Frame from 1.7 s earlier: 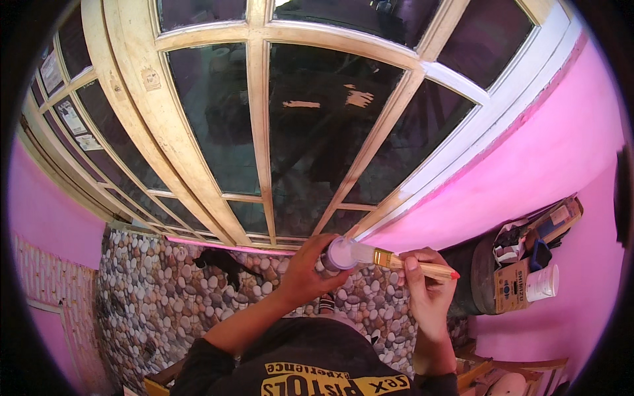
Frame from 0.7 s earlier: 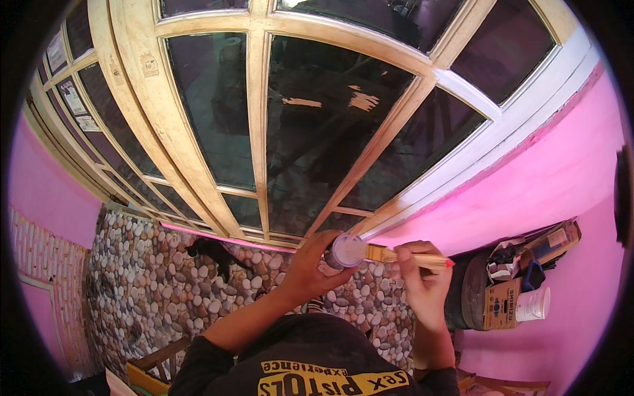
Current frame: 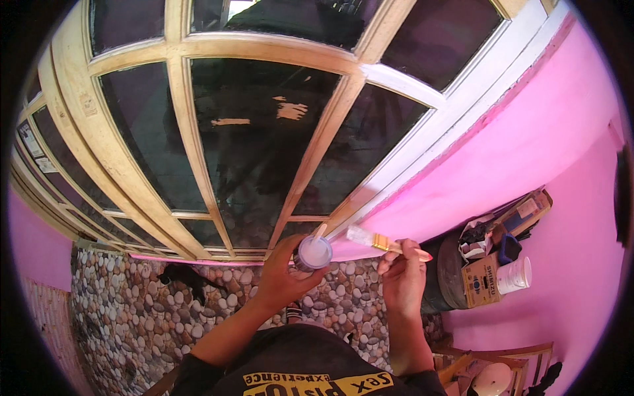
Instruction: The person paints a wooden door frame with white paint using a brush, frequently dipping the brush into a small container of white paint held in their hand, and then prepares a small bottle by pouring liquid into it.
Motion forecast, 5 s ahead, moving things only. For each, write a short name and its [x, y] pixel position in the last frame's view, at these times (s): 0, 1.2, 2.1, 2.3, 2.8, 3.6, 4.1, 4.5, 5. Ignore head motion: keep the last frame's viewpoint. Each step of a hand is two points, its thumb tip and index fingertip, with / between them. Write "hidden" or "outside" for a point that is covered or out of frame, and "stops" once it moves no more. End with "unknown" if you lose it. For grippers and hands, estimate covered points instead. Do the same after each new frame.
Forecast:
wooden-handled paintbrush: [390, 246] [397, 207] [382, 216] [388, 211] [381, 214] [351, 269] [340, 269] [351, 258] [353, 265]
small paint cup with stir stick: [313, 253] [285, 269] [282, 272] [282, 273] [284, 274] [295, 266] [293, 265] [295, 262] [298, 261]
left hand: [327, 272]/[309, 237] [297, 285]/[280, 254] [294, 289]/[275, 259] unknown
right hand: [408, 242]/[398, 242] [392, 214]/[396, 211] [375, 223]/[381, 219] [380, 218]/[387, 212] [375, 220]/[382, 215] [351, 271]/[350, 263] [336, 270]/[336, 265] [358, 251]/[355, 251] [370, 255]/[365, 259]

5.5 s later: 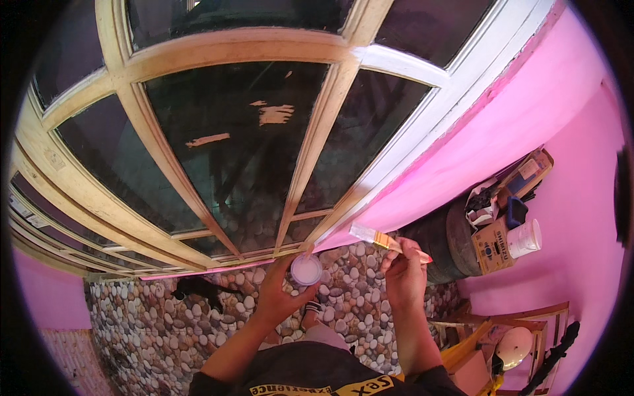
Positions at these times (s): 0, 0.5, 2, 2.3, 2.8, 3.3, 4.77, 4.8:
wooden-handled paintbrush: [391, 245] [412, 206] [459, 168] [470, 129] [490, 11] [482, 8] outside outside
small paint cup with stir stick: [306, 270] [303, 280] [293, 287] [288, 283] [290, 284] [278, 282] stops
left hand: [318, 287]/[300, 256] [316, 293]/[296, 263] [309, 302]/[285, 274] [308, 297]/[279, 273] [310, 289]/[277, 275] [297, 289]/[266, 271] stops
right hand: [407, 242]/[399, 241] [412, 213]/[416, 207] [467, 182]/[467, 172] [484, 149]/[477, 129] [480, 25]/[495, 12] [470, 8]/outside outside outside

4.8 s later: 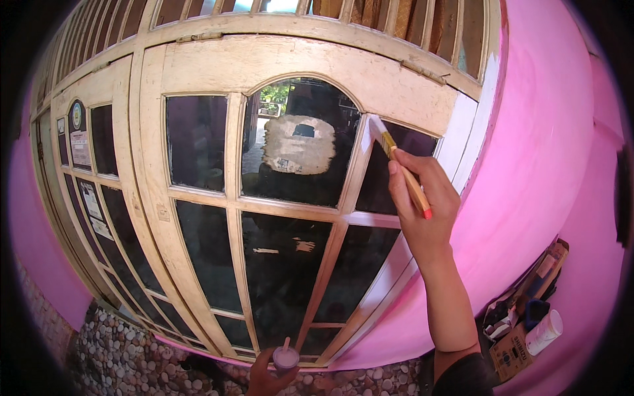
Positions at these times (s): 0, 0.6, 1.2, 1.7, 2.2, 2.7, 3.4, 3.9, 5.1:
wooden-handled paintbrush: [399, 162] [382, 196] [377, 221] [379, 225] [375, 262] [338, 328] [342, 317] [352, 310] [385, 230]
small paint cup with stir stick: [285, 359] [288, 357] [288, 356] [289, 354] [296, 343] [300, 340] [300, 338] [303, 334] [296, 340]
left hand: [297, 369]/[276, 347] [301, 369]/[281, 346] [301, 368]/[280, 346] [303, 365]/[285, 345] [309, 354]/[290, 332] [311, 352]/[292, 327] [312, 350]/[292, 324] [316, 344]/[297, 320] [310, 351]/[289, 330]
right hand: [391, 172]/[398, 160] [380, 202]/[385, 192] [373, 221]/[380, 212] [374, 227]/[380, 217] [374, 270]/[377, 260] [335, 329]/[334, 324] [343, 312]/[344, 313] [365, 299]/[361, 303] [387, 230]/[389, 226]

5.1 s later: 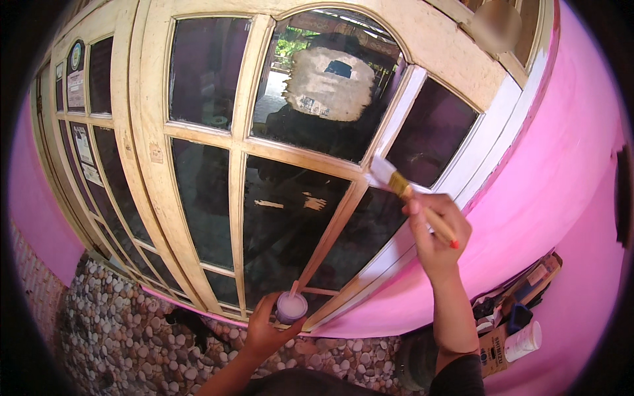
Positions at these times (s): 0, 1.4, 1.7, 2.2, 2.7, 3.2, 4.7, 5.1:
wooden-handled paintbrush: [414, 199] [438, 161] [428, 176] [454, 136] [473, 106] [454, 164] [426, 176] [420, 186]
small paint cup with stir stick: [291, 308] [288, 312] [287, 312] [285, 313] stops
left hand: [304, 321]/[285, 295] [302, 326]/[282, 300] [300, 327]/[281, 301] [299, 327]/[280, 301] [298, 327]/[278, 301] [296, 328]/[277, 304] stops
right hand: [416, 200]/[418, 196] [433, 168]/[434, 163] [428, 175]/[428, 172] [456, 134]/[455, 131] [473, 102]/[470, 100] [457, 168]/[453, 161] [420, 183]/[424, 175] [416, 193]/[418, 186]

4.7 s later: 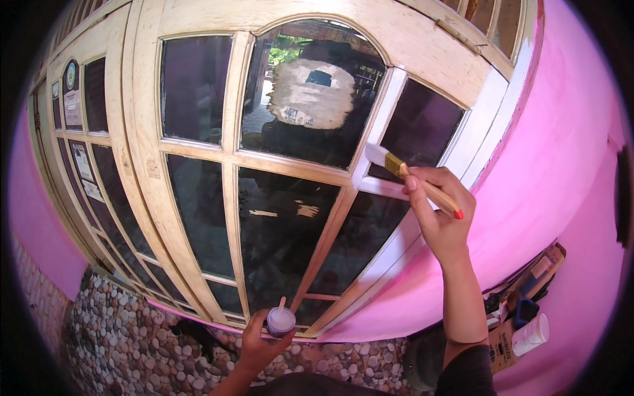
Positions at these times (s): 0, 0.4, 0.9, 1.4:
wooden-handled paintbrush: [412, 177] [406, 188] [411, 221] [431, 151]
right hand: [406, 185]/[409, 177] [403, 195]/[404, 188] [408, 229]/[413, 217] [421, 160]/[435, 149]

